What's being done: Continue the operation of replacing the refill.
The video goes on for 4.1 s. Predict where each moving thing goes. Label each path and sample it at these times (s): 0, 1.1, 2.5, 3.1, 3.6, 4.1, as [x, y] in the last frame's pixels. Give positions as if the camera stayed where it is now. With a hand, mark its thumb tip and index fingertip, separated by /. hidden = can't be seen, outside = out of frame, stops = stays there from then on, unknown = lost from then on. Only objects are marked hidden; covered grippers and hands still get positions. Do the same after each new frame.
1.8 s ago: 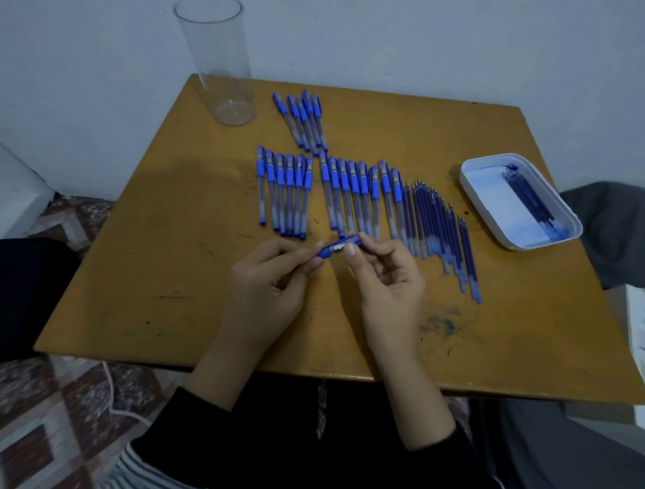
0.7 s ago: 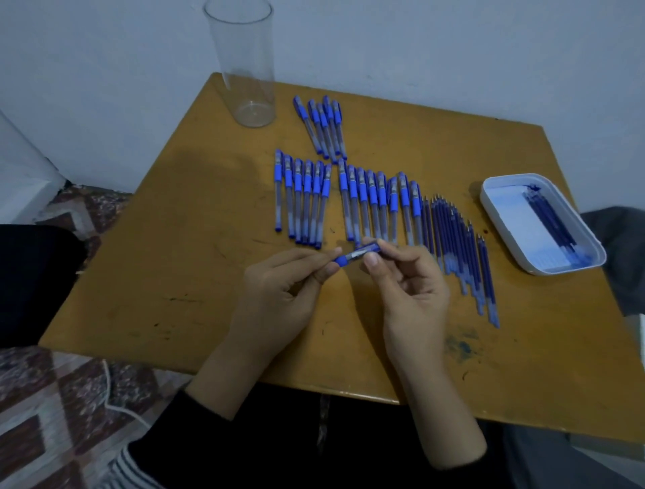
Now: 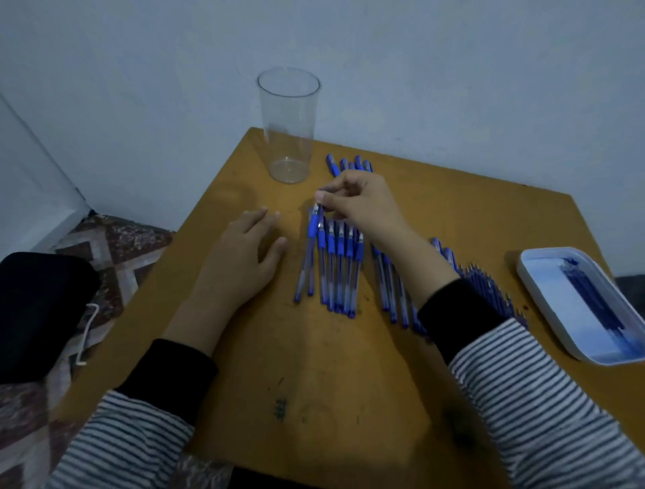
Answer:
gel pen with blue grip: [370, 167] [370, 167] [376, 193] [375, 227] [385, 305] [381, 334]
clear and blue pen cap: [367, 164] [367, 164] [368, 169] [375, 189] [426, 283] [424, 322]
silver pen tip cone: hidden hidden hidden hidden [429, 289] [423, 331]
left hand: [282, 239]/[274, 213] [280, 227]/[272, 202] [346, 241]/[341, 214] [373, 226]/[373, 191] [402, 319]/[410, 286] [402, 349]/[412, 332]
right hand: [316, 194]/[322, 196] [313, 197]/[309, 191] [376, 204]/[378, 192] [396, 274]/[396, 251] [441, 315]/[452, 280] [427, 328]/[438, 317]

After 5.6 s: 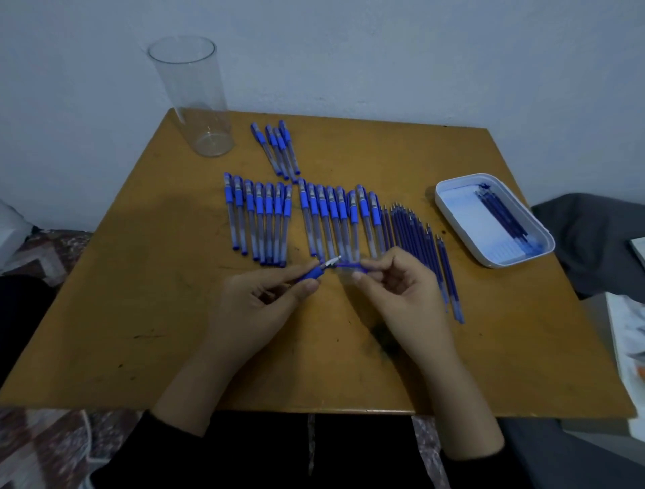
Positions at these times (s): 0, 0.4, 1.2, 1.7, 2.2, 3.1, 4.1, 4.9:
gel pen with blue grip: [299, 279] [292, 283] [302, 295] [302, 296] [301, 297] [286, 287] [299, 297] [306, 285]
clear and blue pen cap: [350, 267] [340, 285] [332, 281] stops
silver pen tip cone: [332, 262] [324, 277] [333, 288] [331, 290] [337, 290] [330, 300] stops
blue ink refill: hidden hidden hidden hidden hidden [317, 277] [338, 291] [374, 262]
left hand: [314, 281]/[313, 257] [307, 286]/[308, 265] [307, 294]/[310, 280] [309, 297]/[313, 281] [308, 297]/[311, 281] [292, 289]/[294, 271] [306, 299]/[310, 285] [315, 287]/[317, 271]
right hand: [354, 278]/[364, 275] [347, 288]/[352, 288] [337, 289]/[332, 287] [334, 289]/[334, 285] [332, 296]/[334, 271] [336, 301]/[326, 292] [341, 292]/[343, 287] [414, 255]/[416, 237]

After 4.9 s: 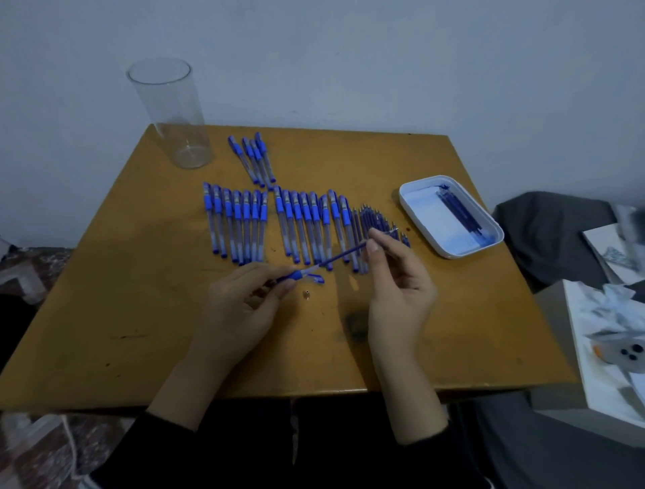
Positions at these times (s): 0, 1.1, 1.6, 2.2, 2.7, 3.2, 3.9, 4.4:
gel pen with blue grip: [280, 279] [303, 250] [360, 261] [367, 270] [367, 268] [366, 267] [358, 265] [355, 263]
blue ink refill: [340, 255] [402, 252] hidden hidden hidden hidden hidden hidden
blue ink refill: hidden hidden hidden [431, 218] [443, 208] [428, 224] [419, 227] [403, 230]
left hand: [289, 281]/[291, 267] [315, 250]/[317, 232] [373, 260]/[372, 240] [380, 269]/[379, 251] [377, 269]/[378, 250] [376, 268]/[377, 249] [367, 264]/[367, 244] [364, 262]/[362, 242]
right hand: [374, 247]/[375, 231] [396, 224]/[394, 224] [441, 224]/[433, 215] [432, 232]/[425, 224] [448, 217]/[436, 202] [420, 231]/[426, 218] [404, 243]/[410, 222] [401, 238]/[412, 218]

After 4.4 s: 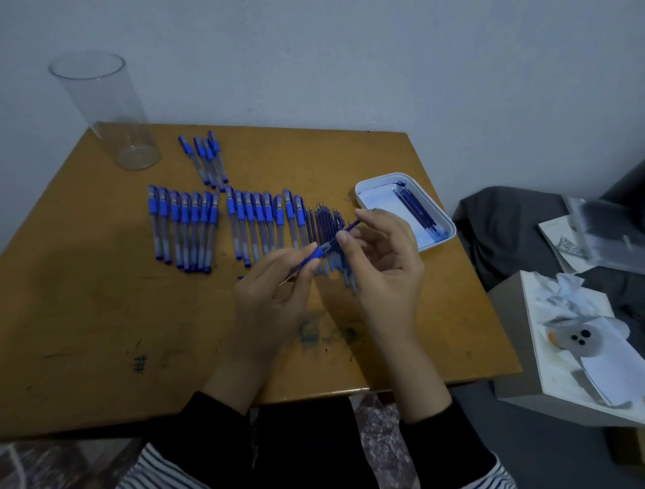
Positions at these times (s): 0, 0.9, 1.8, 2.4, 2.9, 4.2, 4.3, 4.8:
gel pen with blue grip: [300, 265] [220, 281] [205, 295] [209, 296] [209, 298] [212, 302] [214, 303] [200, 289]
silver pen tip cone: [255, 299] [255, 299] [261, 277] [238, 284] [244, 283] [242, 292] [244, 292] [231, 276]
blue ink refill: [346, 230] [253, 262] [240, 279] hidden hidden hidden hidden hidden
left hand: [311, 263]/[307, 243] [231, 278]/[229, 260] [216, 294]/[218, 276] [217, 296]/[218, 280] [219, 297]/[220, 281] [219, 300]/[223, 284] [221, 303]/[225, 286] [207, 286]/[210, 272]
right hand: [345, 237]/[354, 217] [281, 289]/[274, 274] [265, 282]/[262, 270] [243, 284]/[236, 277] [242, 290]/[239, 275] [246, 291]/[240, 281] [249, 289]/[242, 286] [265, 290]/[264, 269]

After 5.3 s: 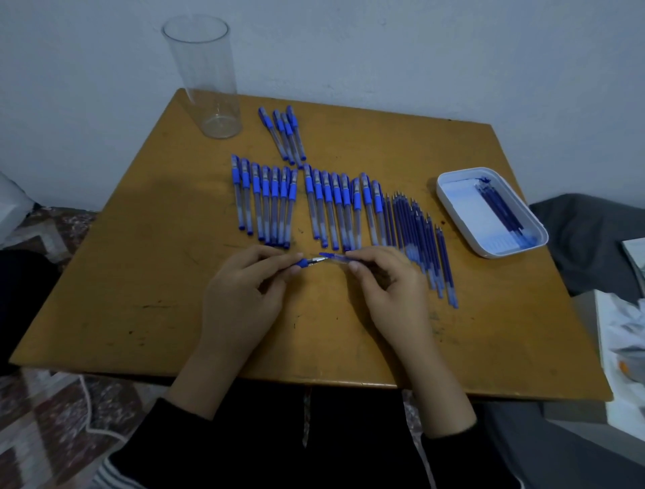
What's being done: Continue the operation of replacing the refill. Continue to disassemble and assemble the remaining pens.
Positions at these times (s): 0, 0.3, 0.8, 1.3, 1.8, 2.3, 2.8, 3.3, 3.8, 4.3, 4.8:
gel pen with blue grip: [287, 268] [287, 269] [289, 263] [287, 264] [290, 260] [246, 201] [244, 194] [240, 197] [229, 183] stops
clear and blue pen cap: [337, 259] [328, 258] [317, 251] [313, 250] [315, 244] [241, 152] [228, 154] stops
silver pen tip cone: [317, 260] [318, 261] [314, 253] [310, 253] [311, 248] hidden hidden hidden hidden hidden hidden
gel pen with blue grip: [296, 133] [296, 133] [296, 133] [296, 133] [296, 133] [296, 133] [296, 133] [296, 133] [296, 133] [303, 135] [298, 149]
left hand: [293, 269]/[296, 253] [291, 270]/[296, 252] [284, 261]/[287, 244] [277, 261]/[284, 246] [283, 258]/[285, 240] [208, 180]/[215, 168] [201, 171]/[194, 154] [202, 174]/[194, 155] [257, 178]/[252, 154] [260, 185]/[254, 156] [271, 164]/[271, 138]
right hand: [354, 263]/[348, 252] [353, 258]/[345, 247] [330, 255]/[331, 245] [324, 255]/[326, 249] [319, 253]/[325, 247] [243, 149]/[246, 146] [221, 145]/[224, 144] [221, 146]/[220, 140] [304, 133]/[301, 129] [304, 146]/[302, 137] [314, 173]/[309, 159]

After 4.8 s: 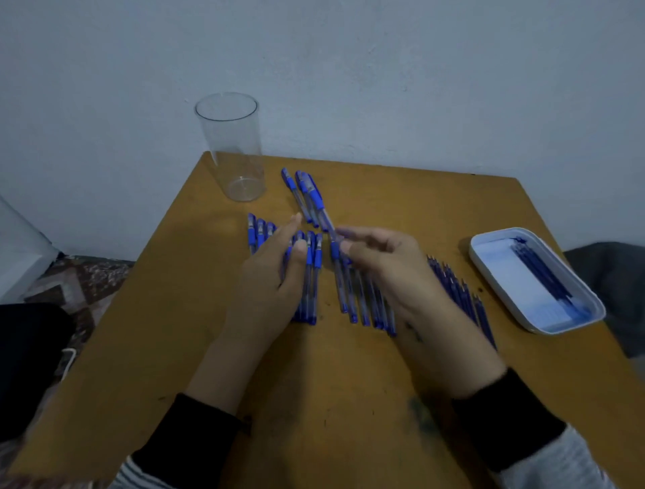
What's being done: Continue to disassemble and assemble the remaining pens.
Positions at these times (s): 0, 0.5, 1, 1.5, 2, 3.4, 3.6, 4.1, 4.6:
gel pen with blue grip: [326, 218] [339, 279] [333, 349] [338, 352] [328, 346] [338, 362] [342, 362] [337, 358] [338, 358]
clear and blue pen cap: [308, 184] [350, 231] [379, 326] [380, 336] [398, 321] [368, 360] stops
silver pen tip cone: hidden [350, 236] [361, 288] [372, 341] [365, 326] [372, 360] [374, 362] [377, 356] [378, 357]
left hand: [300, 240]/[299, 211] [344, 272]/[341, 238] [348, 356]/[363, 314] [353, 354]/[365, 330] [346, 348]/[346, 313] [351, 368]/[353, 348] [351, 368]/[353, 348] [348, 364]/[351, 343] [347, 363]/[349, 343]
right hand: [344, 247]/[338, 231] [383, 311]/[377, 291] [381, 331]/[387, 322] [383, 336]/[392, 342] [407, 321]/[404, 307] [380, 358]/[373, 356] [380, 361]/[373, 358] [376, 363]/[373, 348] [372, 365]/[372, 341]

